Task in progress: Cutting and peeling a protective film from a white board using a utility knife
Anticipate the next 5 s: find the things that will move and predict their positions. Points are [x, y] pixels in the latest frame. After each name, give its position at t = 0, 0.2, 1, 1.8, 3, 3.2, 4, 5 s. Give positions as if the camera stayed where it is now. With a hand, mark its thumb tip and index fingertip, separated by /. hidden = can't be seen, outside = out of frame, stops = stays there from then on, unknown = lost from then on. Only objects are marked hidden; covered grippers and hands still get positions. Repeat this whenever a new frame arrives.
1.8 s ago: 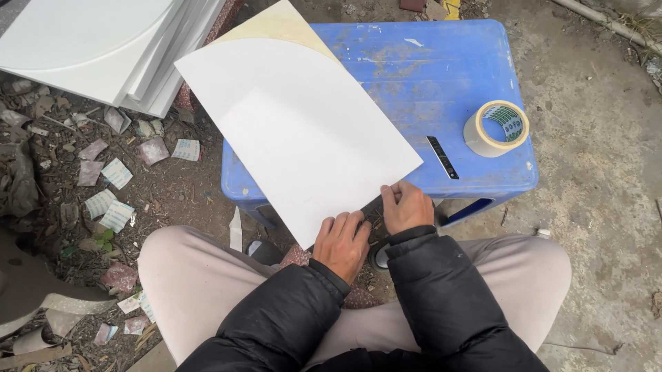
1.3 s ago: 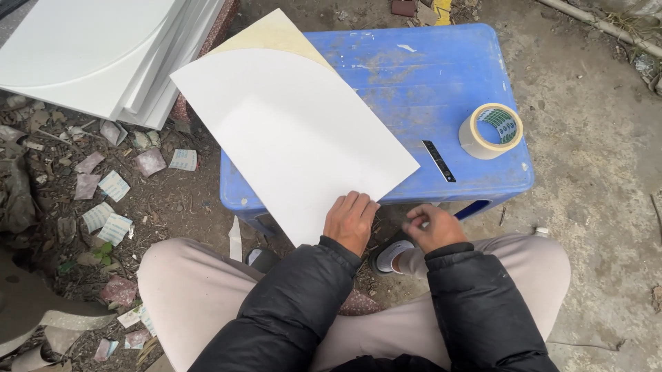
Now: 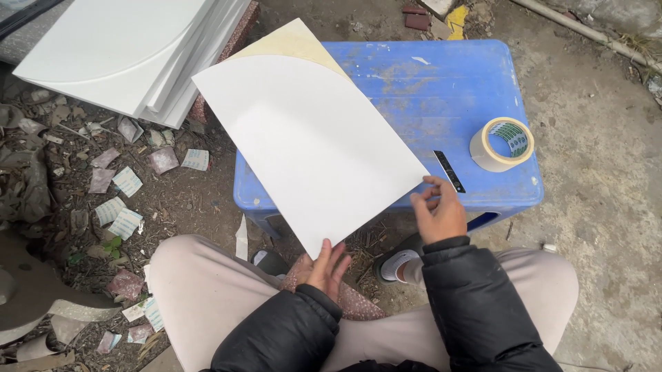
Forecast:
white board with yellowish taped corner: [309, 134] [312, 139] [294, 102] [294, 103] [320, 124] [320, 128] stops
left hand: [325, 243]/[329, 239] [312, 232]/[315, 226] [236, 170]/[254, 178] [225, 180]/[245, 187] [318, 211]/[335, 211] [308, 210]/[340, 217] [302, 206]/[312, 204] [281, 171]/[284, 172]
right hand: [412, 194]/[428, 174] [417, 186]/[447, 167] [385, 125]/[430, 81] [419, 116]/[428, 89] [372, 192]/[396, 173] [379, 197]/[396, 181] [374, 206]/[394, 197] [353, 202]/[362, 177]

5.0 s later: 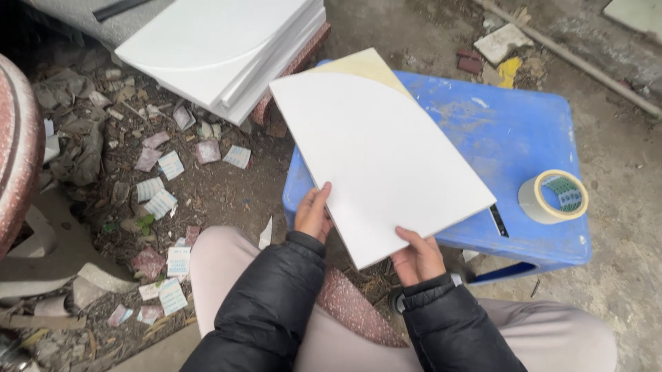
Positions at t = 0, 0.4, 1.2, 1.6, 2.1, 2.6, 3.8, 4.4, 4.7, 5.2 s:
white board with yellowish taped corner: [376, 153] [367, 150] [348, 170] [351, 169] stops
dark utility knife blade: [498, 218] [498, 218] [495, 215] [496, 218] [481, 233] [477, 234] stops
left hand: [330, 185]/[329, 187] [318, 184]/[304, 173] [340, 218]/[332, 210] [341, 214]/[346, 230] [399, 245]/[394, 236] [415, 236]/[419, 235] [427, 238]/[420, 226] [427, 235]/[424, 234] [435, 236]/[431, 233] [435, 242]/[428, 226]
right hand: [398, 227]/[408, 205] [448, 230]/[439, 195] [505, 230]/[511, 224] [505, 232]/[511, 230] [476, 252]/[479, 246] [470, 253]/[474, 247] stops

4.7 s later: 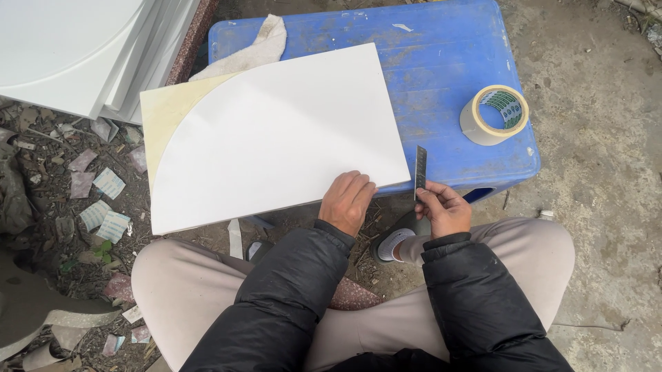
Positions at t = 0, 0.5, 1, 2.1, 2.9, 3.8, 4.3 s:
left hand: [378, 187]/[373, 186] [379, 193]/[367, 180] [374, 189]/[376, 187] [379, 186]/[376, 186] [378, 193]/[365, 176] [398, 181]/[378, 163] [342, 197]/[330, 186]

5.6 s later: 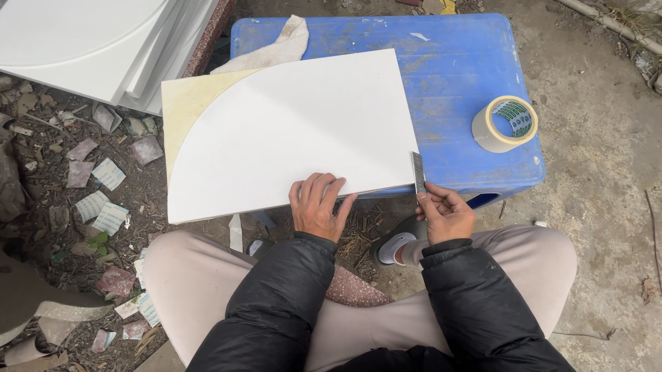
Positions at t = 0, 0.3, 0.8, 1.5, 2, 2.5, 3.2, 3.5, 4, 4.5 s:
dark utility knife blade: [419, 177] [415, 177] [407, 179] [405, 182] [403, 183] [416, 173] [405, 180] [405, 181] stops
left hand: [351, 194]/[343, 183] [352, 194]/[344, 183] [352, 194]/[344, 183] [351, 194]/[343, 182] [351, 194]/[343, 182] [397, 187]/[390, 174] [391, 189]/[385, 178] [372, 190]/[368, 176] [365, 190]/[362, 175] [365, 191]/[361, 175]
right hand: [420, 195]/[426, 186] [417, 196]/[423, 187] [410, 198]/[416, 188] [406, 200]/[412, 190] [404, 200]/[411, 190] [419, 192]/[426, 183] [408, 197]/[416, 189] [406, 198]/[413, 191] stops

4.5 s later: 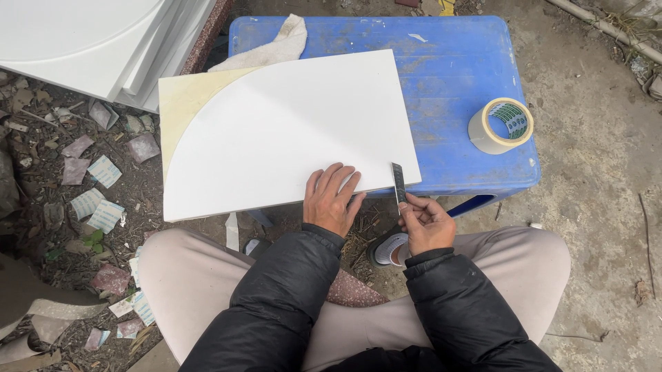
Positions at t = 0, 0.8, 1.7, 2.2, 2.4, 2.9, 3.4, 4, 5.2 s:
dark utility knife blade: [399, 186] [397, 187] [394, 188] [392, 188] [391, 184] [388, 186] [387, 186] [385, 185] [418, 148]
left hand: [363, 192]/[359, 176] [363, 192]/[359, 176] [363, 192]/[360, 176] [363, 192]/[360, 177] [363, 192]/[360, 176] [363, 192]/[360, 176] [363, 192]/[360, 176] [363, 192]/[359, 176] [219, 216]/[192, 220]
right hand: [403, 203]/[408, 195] [402, 203]/[407, 195] [398, 205]/[404, 196] [397, 204]/[402, 197] [395, 203]/[400, 195] [394, 204]/[398, 195] [392, 204]/[396, 195] [390, 203]/[396, 194] [416, 169]/[426, 160]

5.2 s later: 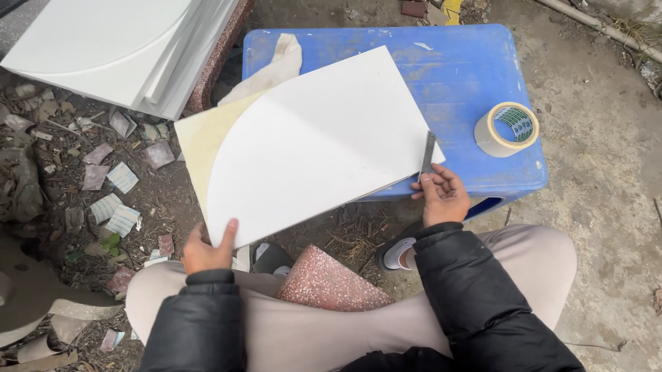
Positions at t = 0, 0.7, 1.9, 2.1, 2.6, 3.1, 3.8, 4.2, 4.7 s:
white board with yellowish taped corner: [305, 146] [311, 153] [320, 152] stops
dark utility knife blade: [427, 156] [425, 164] [456, 182] [465, 178] [469, 177] [460, 177] [452, 176] [424, 161] [422, 159]
left hand: [234, 223]/[208, 227] [272, 221]/[227, 205] [417, 150]/[407, 158] [422, 166]/[416, 159] [439, 185]/[423, 186] [420, 164]/[418, 166] [413, 173]/[413, 173] [409, 171]/[406, 175] [391, 192]/[386, 180]
right hand: [426, 177]/[435, 168] [427, 182]/[430, 175] [455, 200]/[464, 194] [463, 197]/[473, 193] [465, 196]/[474, 192] [458, 195]/[468, 190] [451, 195]/[461, 189] [428, 178]/[433, 169] [426, 177]/[430, 169]

